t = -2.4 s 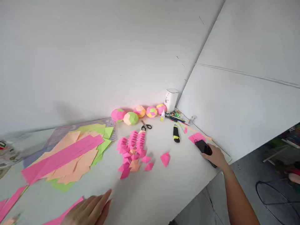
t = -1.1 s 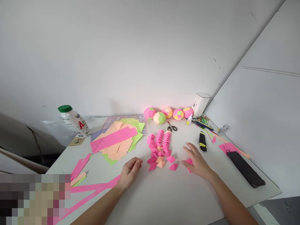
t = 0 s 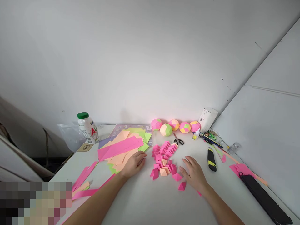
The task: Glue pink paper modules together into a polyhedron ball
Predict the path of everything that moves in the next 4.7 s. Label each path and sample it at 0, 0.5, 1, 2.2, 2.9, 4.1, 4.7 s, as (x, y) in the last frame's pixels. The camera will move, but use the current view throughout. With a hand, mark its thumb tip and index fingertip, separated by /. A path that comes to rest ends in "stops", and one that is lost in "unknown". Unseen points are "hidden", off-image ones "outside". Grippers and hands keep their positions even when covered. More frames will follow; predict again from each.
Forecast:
pile of pink and peach paper modules: (164, 159) (165, 160) (165, 157) (159, 159) (155, 159) (163, 159) (166, 156)
pink paper module: (199, 191) (178, 178) (176, 175) stops
left hand: (145, 159)/(148, 157) (153, 164)/(156, 160) (158, 174)/(162, 168) (160, 172)/(163, 171) (153, 165)/(162, 174) (156, 164)/(160, 166) (155, 164)/(158, 165)
right hand: (181, 167)/(182, 160) (173, 184)/(174, 164) (176, 154)/(173, 158) (170, 157)/(169, 160) (168, 160)/(168, 165) (171, 144)/(171, 141) (163, 133)/(169, 126)

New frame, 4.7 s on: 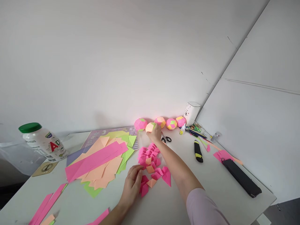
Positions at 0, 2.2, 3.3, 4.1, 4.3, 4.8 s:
peach and green paper ball: (152, 129) (153, 188) (157, 201) stops
black marker: hidden (177, 152) (190, 192) (189, 194) (189, 196) (190, 193)
black marker cap: hidden (175, 146) (184, 169) stops
left hand: (142, 170)/(146, 169) (141, 175)/(159, 176) (147, 206)/(159, 178) (147, 210)/(159, 179) stops
right hand: (148, 133)/(155, 124) (176, 157)/(175, 164) (179, 193)/(174, 192) (177, 197)/(173, 199) (177, 198)/(173, 200) (178, 195)/(175, 196)

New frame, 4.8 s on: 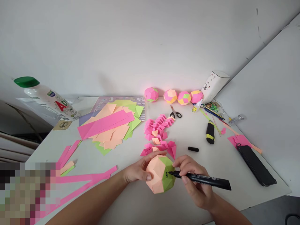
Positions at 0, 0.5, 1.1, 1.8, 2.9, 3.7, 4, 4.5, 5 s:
peach and green paper ball: (160, 174) (160, 174) (161, 174) (161, 175) (160, 165) (155, 158) (152, 153) (150, 154) (148, 150)
black marker: (201, 179) (202, 178) (206, 175) (203, 176) (204, 145) (180, 169) (180, 173) (180, 172) (193, 164)
black marker cap: (193, 149) (193, 149) (193, 149) (193, 149) (193, 149) (171, 162) (167, 162) (166, 163) (163, 159)
left hand: (150, 179)/(166, 153) (150, 180)/(165, 153) (150, 179)/(165, 154) (150, 180)/(165, 153) (150, 166)/(162, 147) (139, 146)/(160, 147) (137, 144)/(159, 146) (134, 144)/(154, 144) (132, 141)/(150, 138)
right hand: (185, 176)/(181, 178) (185, 174)/(182, 177) (189, 168)/(185, 170) (188, 172)/(185, 177) (196, 146)/(193, 140) (167, 165)/(174, 165) (168, 165)/(174, 169) (169, 168)/(173, 168) (183, 154)/(175, 161)

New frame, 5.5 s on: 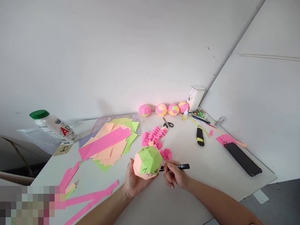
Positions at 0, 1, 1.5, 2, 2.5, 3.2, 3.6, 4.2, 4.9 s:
peach and green paper ball: (148, 162) (154, 165) (155, 158) (154, 101) stops
black marker: (175, 167) (188, 132) (188, 126) stops
black marker cap: (161, 169) (188, 125) (190, 122) stops
pile of pink and peach paper modules: (155, 140) (155, 140) (155, 140) (155, 140) (155, 140) (155, 140) (154, 144) (154, 144) (152, 148)
pink paper module: (167, 154) (167, 154) (167, 154) (167, 154) (167, 154) (167, 154) (168, 156) (167, 147) (167, 151)
left hand: (133, 157)/(151, 156) (145, 169)/(156, 151) (148, 163)/(154, 146) (148, 151)/(155, 151) (151, 152)/(154, 155) (155, 167)/(159, 163) (157, 163)/(140, 143) (154, 156)/(147, 134) (142, 137)/(143, 132)
right hand: (167, 163)/(166, 172) (186, 133)/(184, 131) (157, 175)/(151, 146) (152, 105)/(157, 96) (151, 105)/(154, 95) (158, 131)/(157, 121) (161, 154)/(163, 134) (154, 136)/(152, 130) (147, 129)/(143, 134)

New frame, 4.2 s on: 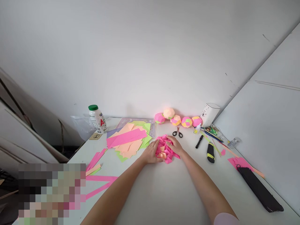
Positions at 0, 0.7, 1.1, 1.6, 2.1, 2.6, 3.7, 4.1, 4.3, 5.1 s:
small glue bottle with yellow label: (197, 129) (197, 129) (197, 129) (198, 130) (194, 143) (192, 153) stops
pile of pink and peach paper modules: (165, 150) (162, 153) (164, 159) stops
pink paper module: (176, 155) (176, 160) (180, 165) stops
left hand: (164, 161)/(160, 140) (156, 141)/(157, 138) (150, 145)/(155, 144) (151, 150)/(154, 150) (152, 151)/(155, 150) (153, 154)/(156, 152) (151, 153)/(154, 152) (150, 152)/(154, 151) (150, 152)/(154, 152) (154, 157)/(156, 156)
right hand: (166, 142)/(165, 137) (161, 135)/(157, 139) (170, 142)/(163, 144) (195, 129)/(200, 127) (189, 144)/(190, 142) (188, 155)/(189, 152) stops

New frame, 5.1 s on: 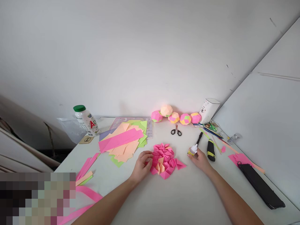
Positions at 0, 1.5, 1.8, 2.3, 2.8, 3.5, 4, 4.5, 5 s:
small glue bottle with yellow label: (193, 151) (193, 151) (193, 151) (193, 150) (188, 148) (181, 147) (172, 153) (171, 151) (182, 147)
pink paper module: hidden (147, 171) (147, 171) (146, 166) (145, 161) stops
pink paper module: hidden hidden hidden (153, 169) (162, 155) (163, 173) (163, 174) (163, 173) (168, 180)
left hand: (152, 158)/(155, 157) (152, 155)/(152, 159) (152, 155)/(152, 158) (153, 166)/(153, 173) (164, 156)/(162, 162) (163, 170)/(164, 174) (163, 172)/(165, 174) (163, 172)/(164, 175) (168, 176)/(171, 183)
right hand: (188, 154)/(189, 150) (189, 153)/(189, 149) (189, 153)/(189, 150) (189, 153)/(189, 150) (183, 150)/(183, 149) (182, 154)/(183, 148) (174, 160)/(176, 154) (177, 146)/(175, 149) (186, 143)/(181, 147)

